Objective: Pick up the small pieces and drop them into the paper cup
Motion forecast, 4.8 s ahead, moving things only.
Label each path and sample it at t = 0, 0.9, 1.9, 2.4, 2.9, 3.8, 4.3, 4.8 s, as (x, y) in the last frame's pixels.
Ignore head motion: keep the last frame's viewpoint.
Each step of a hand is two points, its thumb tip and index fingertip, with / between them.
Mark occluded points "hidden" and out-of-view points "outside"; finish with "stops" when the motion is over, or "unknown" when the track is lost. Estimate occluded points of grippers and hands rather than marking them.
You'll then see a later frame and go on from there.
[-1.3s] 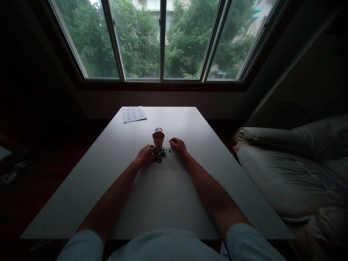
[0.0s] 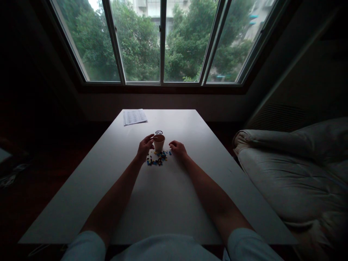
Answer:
small plastic piece: hidden hidden (167, 149) (167, 143) (165, 139) hidden hidden hidden
left hand: (154, 140)/(155, 135) (150, 145)/(152, 144) (149, 148)/(151, 147) (150, 148)/(151, 147) stops
right hand: (171, 145)/(170, 145) (171, 155)/(169, 152) (172, 149)/(167, 150) (169, 146)/(167, 145) (165, 140)/(165, 141) (165, 136)/(162, 135) (170, 150)/(169, 150) (171, 149)/(169, 148)

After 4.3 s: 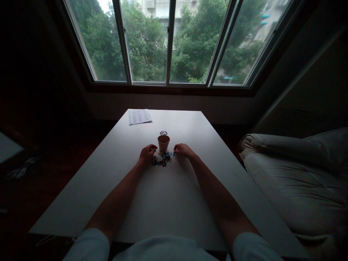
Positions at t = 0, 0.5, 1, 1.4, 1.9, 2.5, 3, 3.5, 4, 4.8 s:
small plastic piece: hidden (174, 149) (173, 143) (172, 142) (166, 136) hidden hidden hidden hidden hidden
left hand: (155, 149)/(157, 148) (156, 150)/(158, 148) (158, 150)/(159, 151) (159, 152)/(160, 152) (158, 153)/(159, 152) (155, 152)/(157, 152) (151, 156)/(155, 157) (150, 159)/(155, 159) (152, 155)/(154, 156) (153, 153)/(155, 152)
right hand: (175, 151)/(174, 150) (176, 150)/(173, 149) (175, 143)/(173, 142) (173, 142)/(171, 141) (167, 139)/(166, 138) (172, 138)/(170, 137) (171, 143)/(171, 144) stops

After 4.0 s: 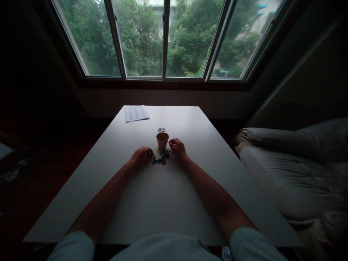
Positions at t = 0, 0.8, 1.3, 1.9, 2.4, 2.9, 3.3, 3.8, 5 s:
small plastic piece: (152, 154) (153, 151) (153, 141) (160, 135) hidden hidden hidden hidden hidden
small blue plastic piece: hidden hidden hidden hidden hidden (172, 152) (172, 150) (172, 148) (176, 139)
left hand: (151, 155)/(153, 155) (152, 153)/(154, 152) (154, 142)/(153, 141) (160, 137)/(159, 136) (156, 138)/(158, 136) (152, 142)/(153, 141) (155, 144)/(156, 144) (157, 147)/(157, 147) (160, 153)/(162, 151)
right hand: (170, 143)/(170, 144) (170, 143)/(169, 144) (170, 143)/(170, 144) (170, 143)/(169, 144) (170, 143)/(169, 144) (173, 148)/(175, 147) (173, 152)/(172, 151) (173, 147)/(173, 148) (177, 139)/(176, 137)

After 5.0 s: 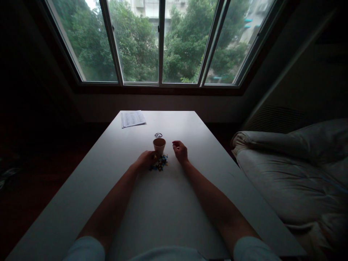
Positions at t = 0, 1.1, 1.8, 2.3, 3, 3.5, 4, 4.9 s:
small blue plastic piece: (173, 144) (166, 141) hidden hidden hidden hidden hidden hidden
small plastic piece: hidden hidden (160, 152) (155, 143) hidden hidden hidden hidden
small plastic piece: hidden hidden hidden hidden hidden hidden (167, 153) (166, 141)
left hand: (157, 159)/(159, 158) (159, 159)/(159, 159) (160, 155)/(160, 155) (157, 145)/(156, 144) (151, 149)/(152, 148) (152, 150)/(153, 149) stops
right hand: (174, 145)/(173, 143) (168, 143)/(166, 141) (175, 145)/(173, 144) (171, 148)/(169, 147) (170, 154)/(167, 155) (168, 157)/(167, 156) (168, 154)/(167, 153) (166, 144)/(165, 142)

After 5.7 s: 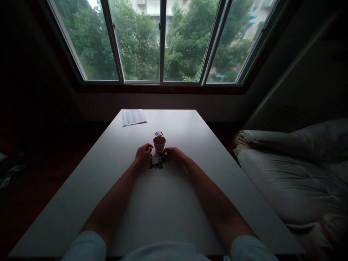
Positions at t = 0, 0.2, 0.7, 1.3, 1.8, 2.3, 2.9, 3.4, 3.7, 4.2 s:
small plastic piece: hidden hidden hidden hidden hidden hidden (165, 150) (169, 140) (165, 139) hidden
left hand: (152, 148)/(153, 148) (152, 148)/(153, 148) (155, 150)/(156, 150) (159, 156)/(159, 155) stops
right hand: (167, 156)/(164, 155) (167, 156)/(164, 155) (166, 154)/(164, 152) (166, 154)/(164, 152) (166, 154)/(165, 152) (166, 154)/(164, 153) (167, 152)/(165, 150) (171, 142)/(170, 141) (167, 141)/(166, 140) (169, 141)/(168, 139)

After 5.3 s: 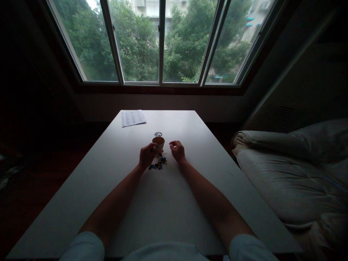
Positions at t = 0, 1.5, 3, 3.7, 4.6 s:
small plastic piece: hidden hidden hidden (153, 156) (149, 148)
left hand: (158, 148)/(158, 147) (148, 143)/(148, 144) (151, 159)/(152, 158) (153, 160)/(155, 159) (149, 151)/(150, 150)
right hand: (172, 144)/(170, 144) (168, 155)/(166, 155) stops

